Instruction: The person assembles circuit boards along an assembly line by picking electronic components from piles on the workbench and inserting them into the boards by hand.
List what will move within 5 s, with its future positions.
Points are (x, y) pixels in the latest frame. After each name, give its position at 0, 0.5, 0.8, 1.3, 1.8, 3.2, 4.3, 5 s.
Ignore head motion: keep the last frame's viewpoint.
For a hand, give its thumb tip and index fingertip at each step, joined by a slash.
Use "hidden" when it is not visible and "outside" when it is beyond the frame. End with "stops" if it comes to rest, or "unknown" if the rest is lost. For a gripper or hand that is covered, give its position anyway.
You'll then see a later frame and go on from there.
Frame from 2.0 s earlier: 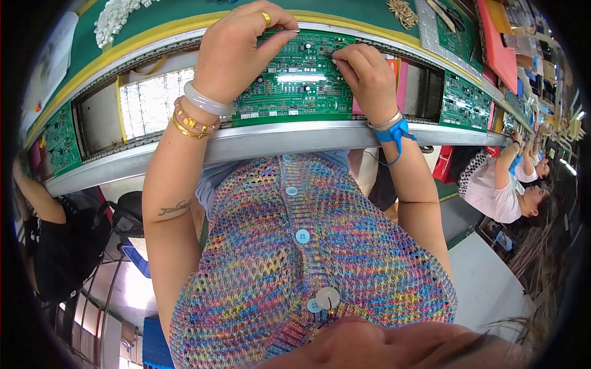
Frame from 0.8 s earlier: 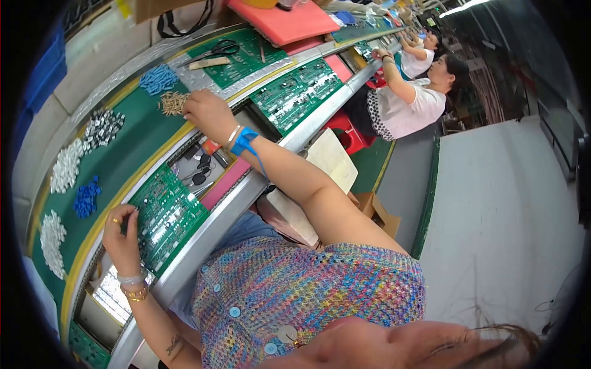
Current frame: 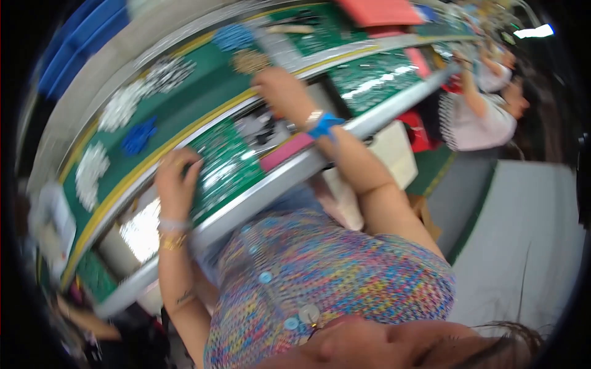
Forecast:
left hand: (200, 165)/(196, 163) (210, 149)/(205, 146) (212, 149)/(208, 146) (209, 147)/(204, 142) (181, 86)/(181, 81) (185, 151)/(185, 145) (227, 172)/(224, 171) (171, 199)/(160, 207)
right hand: (257, 90)/(257, 87) (257, 122)/(249, 118) (254, 125)/(246, 119) (255, 126)/(247, 119) (263, 169)/(259, 164) (250, 170)/(244, 168) (263, 166)/(259, 162) (264, 58)/(265, 52)

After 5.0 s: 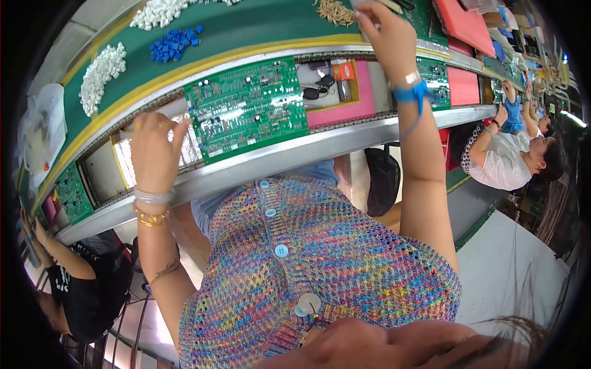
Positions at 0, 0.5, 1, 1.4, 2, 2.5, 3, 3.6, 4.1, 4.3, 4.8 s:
left hand: (189, 123)/(172, 128) (228, 106)/(216, 101) (264, 74)/(248, 75) (230, 63)/(221, 65) (231, 70)/(225, 69) (234, 70)/(225, 70) (234, 73)/(229, 70) (225, 75)/(218, 71) (222, 74)/(217, 70) (227, 78)/(223, 74) (232, 77)/(228, 72)
right hand: (357, 15)/(360, 10) outside (364, 68)/(362, 55) (342, 85)/(344, 77) (327, 75)/(335, 71) (328, 72)/(332, 67) (329, 62)/(338, 54) outside (322, 4)/outside (352, 82)/(353, 73) (334, 108)/(338, 101)

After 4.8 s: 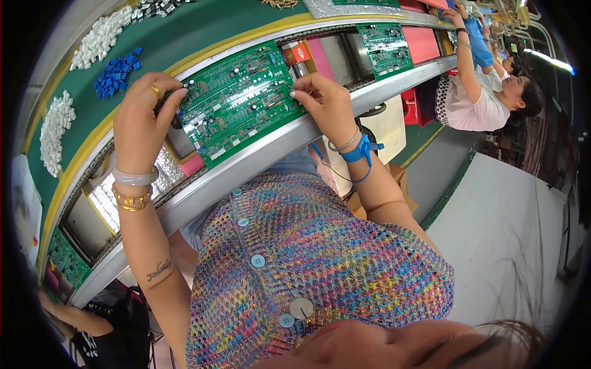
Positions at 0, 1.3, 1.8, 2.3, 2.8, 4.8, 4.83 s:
green circuit board: (240, 101) (249, 93) (434, 43) stops
left hand: (181, 93)/(176, 89) (187, 79)/(181, 76) (135, 134)/(127, 129) (145, 106)/(130, 100) (96, 148)/(97, 145) (173, 136)/(168, 139) (173, 136)/(168, 139)
right hand: (295, 95)/(297, 86) (245, 175)/(234, 164) (253, 76)/(249, 64) (304, 36)/(302, 27) (336, 25)/(338, 24) (213, 87)/(207, 80) (214, 86)/(208, 78)

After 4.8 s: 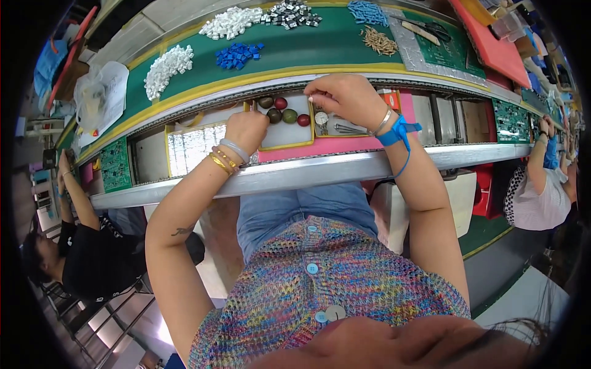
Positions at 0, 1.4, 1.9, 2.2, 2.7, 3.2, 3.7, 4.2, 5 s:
green circuit board: (115, 166) (115, 166) (118, 167) (127, 165) (227, 134) (254, 129) stops
left hand: (265, 131)/(260, 131) (230, 129)/(233, 134) (109, 165)/(105, 164) (112, 174)/(111, 176) (195, 156)/(193, 157) (195, 74)/(190, 70) (193, 107)/(196, 100) (214, 125)/(212, 116) (212, 127)/(211, 118)
right hand: (314, 100)/(311, 93) (312, 109)/(323, 112) (319, 112)/(318, 106) (323, 105)/(319, 101) (335, 74)/(331, 72) (331, 79)/(329, 76) (206, 66)/(202, 61) (236, 106)/(232, 97) (253, 108)/(251, 99)

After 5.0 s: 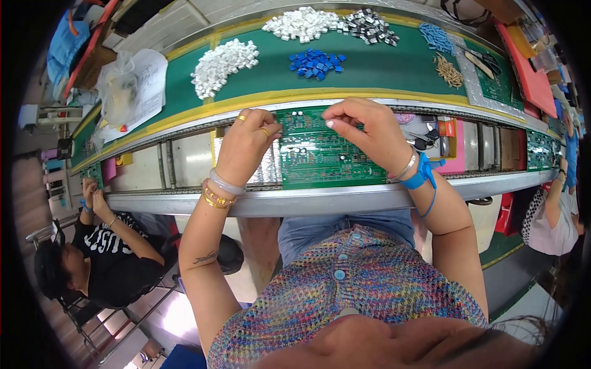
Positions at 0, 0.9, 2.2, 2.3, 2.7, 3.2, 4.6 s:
left hand: (274, 137)/(275, 128) (240, 102)/(235, 96) (293, 145)/(294, 142) (295, 146)/(295, 144) (290, 147)/(290, 144) (214, 99)/(207, 95) (255, 123)/(258, 118)
right hand: (333, 127)/(330, 116) (322, 142)/(323, 139) (326, 130)/(325, 123) (326, 130)/(325, 122) (332, 127)/(329, 117) (336, 127)/(333, 118) (353, 150)/(348, 142)

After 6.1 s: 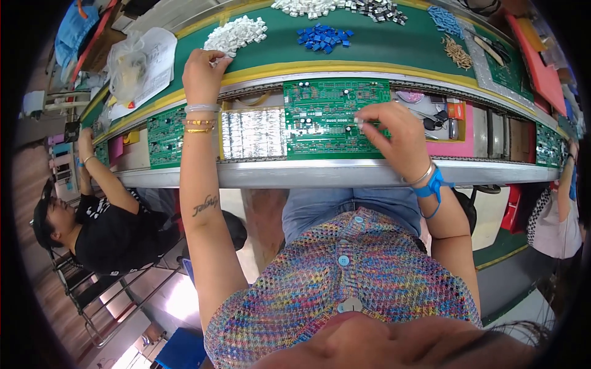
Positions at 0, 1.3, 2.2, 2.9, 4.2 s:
green circuit board: (171, 137) (171, 137) (171, 137) (231, 125) (285, 119)
left hand: (229, 59)/(222, 56) (290, 158)/(294, 146) (216, 134)/(199, 110) (192, 144)/(191, 150) (233, 105)/(235, 98)
right hand: (364, 128)/(364, 118) (351, 180)/(344, 173) (349, 182)/(343, 174) (267, 71)/(268, 64) (288, 127)/(289, 121)

